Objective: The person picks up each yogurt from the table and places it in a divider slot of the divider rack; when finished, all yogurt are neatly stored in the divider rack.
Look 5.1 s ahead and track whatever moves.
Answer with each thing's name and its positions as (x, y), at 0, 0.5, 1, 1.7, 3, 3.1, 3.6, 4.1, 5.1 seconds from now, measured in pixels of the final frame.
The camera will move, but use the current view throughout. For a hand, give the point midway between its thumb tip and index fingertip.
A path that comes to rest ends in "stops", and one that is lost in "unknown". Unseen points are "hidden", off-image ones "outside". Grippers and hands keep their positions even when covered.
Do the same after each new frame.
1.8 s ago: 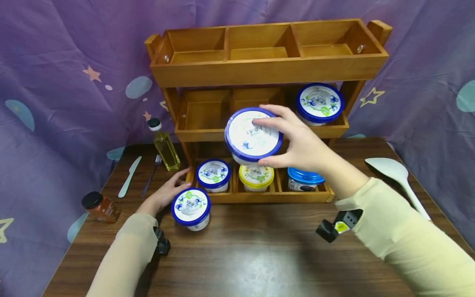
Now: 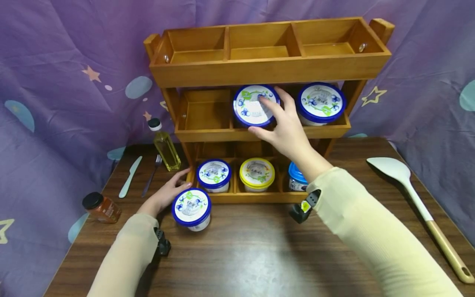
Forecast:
right hand: (261, 117) (260, 115) (261, 113) (267, 125) (222, 200) (218, 204) (208, 212) (207, 211) (201, 215)

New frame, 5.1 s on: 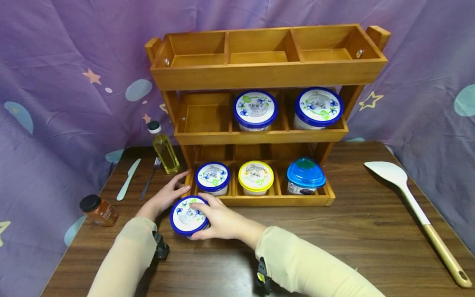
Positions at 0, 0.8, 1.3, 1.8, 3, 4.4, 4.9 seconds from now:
white yogurt tub with blue-rimmed lid: (190, 217) (191, 217) (190, 202) (190, 176) hidden (196, 112) (197, 110)
right hand: (200, 218) (204, 214) (204, 202) (205, 178) unknown

